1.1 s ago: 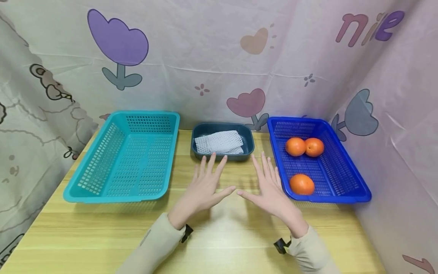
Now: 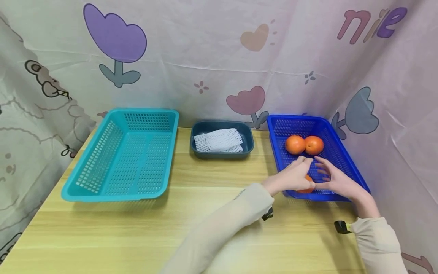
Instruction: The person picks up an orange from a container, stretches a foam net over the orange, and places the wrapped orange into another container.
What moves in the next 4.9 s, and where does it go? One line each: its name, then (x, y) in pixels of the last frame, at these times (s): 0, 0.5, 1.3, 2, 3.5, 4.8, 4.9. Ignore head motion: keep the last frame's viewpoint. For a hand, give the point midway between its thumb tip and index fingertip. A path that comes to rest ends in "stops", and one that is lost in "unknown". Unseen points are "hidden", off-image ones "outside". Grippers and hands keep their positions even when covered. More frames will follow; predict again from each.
orange: (303, 183) (306, 182) (315, 173) (308, 144) (227, 170) (223, 176) (222, 177)
left hand: (312, 172) (310, 189) (315, 176) (307, 145) (223, 166) (219, 176) (219, 177)
right hand: (312, 171) (305, 181) (312, 173) (313, 147) (222, 172) (221, 177) (221, 177)

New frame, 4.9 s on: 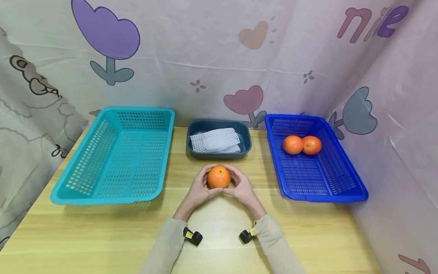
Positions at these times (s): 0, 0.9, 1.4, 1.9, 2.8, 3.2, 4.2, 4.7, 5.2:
white foam net: (218, 139) (218, 139) (218, 139) (218, 139) (218, 139) (217, 138) (223, 127) (221, 144) (220, 154)
left hand: (216, 178) (216, 179) (217, 179) (217, 179) (216, 178) (215, 179) (211, 172) (203, 160) (202, 162)
right hand: (217, 179) (216, 180) (217, 179) (219, 179) (227, 140) (215, 143) (228, 127) (225, 151) (216, 163)

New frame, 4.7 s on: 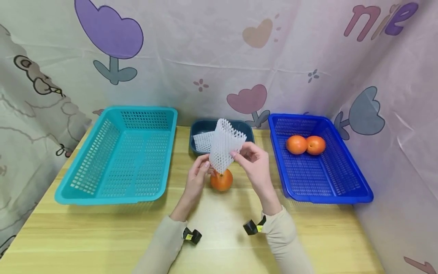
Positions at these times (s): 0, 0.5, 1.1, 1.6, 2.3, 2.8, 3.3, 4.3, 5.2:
white foam net: (225, 145) (224, 154) (229, 158) (231, 158) (223, 163) (223, 163) (221, 171) (222, 177) (223, 178)
left hand: (206, 160) (205, 162) (209, 163) (211, 168) (205, 170) (200, 164) (201, 163) (202, 168) (205, 172)
right hand: (229, 151) (220, 163) (220, 161) (220, 162) (224, 160) (229, 163) (232, 163) (229, 166) (231, 171)

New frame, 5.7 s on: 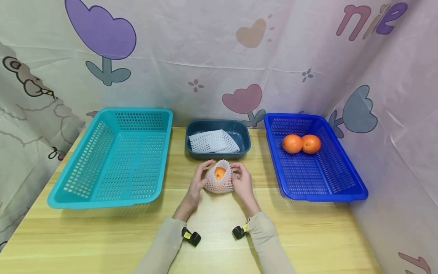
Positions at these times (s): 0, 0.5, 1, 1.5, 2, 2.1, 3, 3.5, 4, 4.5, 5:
left hand: (206, 171) (217, 178) (215, 178) (214, 178) (214, 179) (214, 178) (207, 170) (206, 171) (208, 170) stops
right hand: (227, 171) (227, 173) (227, 168) (217, 175) (216, 177) (216, 177) (216, 175) (218, 177) (222, 173) (223, 170) (226, 169)

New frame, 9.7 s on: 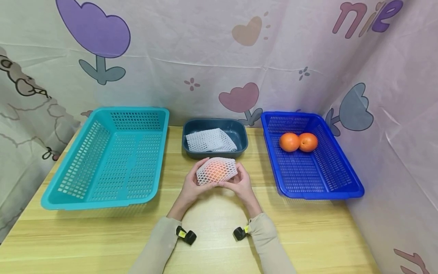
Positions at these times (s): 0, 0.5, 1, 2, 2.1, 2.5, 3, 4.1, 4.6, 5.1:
orange: (216, 170) (218, 170) (218, 172) (217, 171) (217, 171) (217, 172) (219, 166) (223, 153) stops
white foam net: (216, 170) (218, 170) (218, 172) (217, 171) (217, 171) (217, 172) (219, 166) (223, 153) (222, 155) (224, 157)
left hand: (207, 172) (207, 172) (207, 172) (206, 171) (205, 170) (206, 171) (208, 165) (212, 152) (213, 155) (215, 159)
right hand: (219, 177) (223, 172) (219, 171) (220, 171) (220, 172) (218, 173) (221, 164) (227, 151) (225, 156) (227, 153)

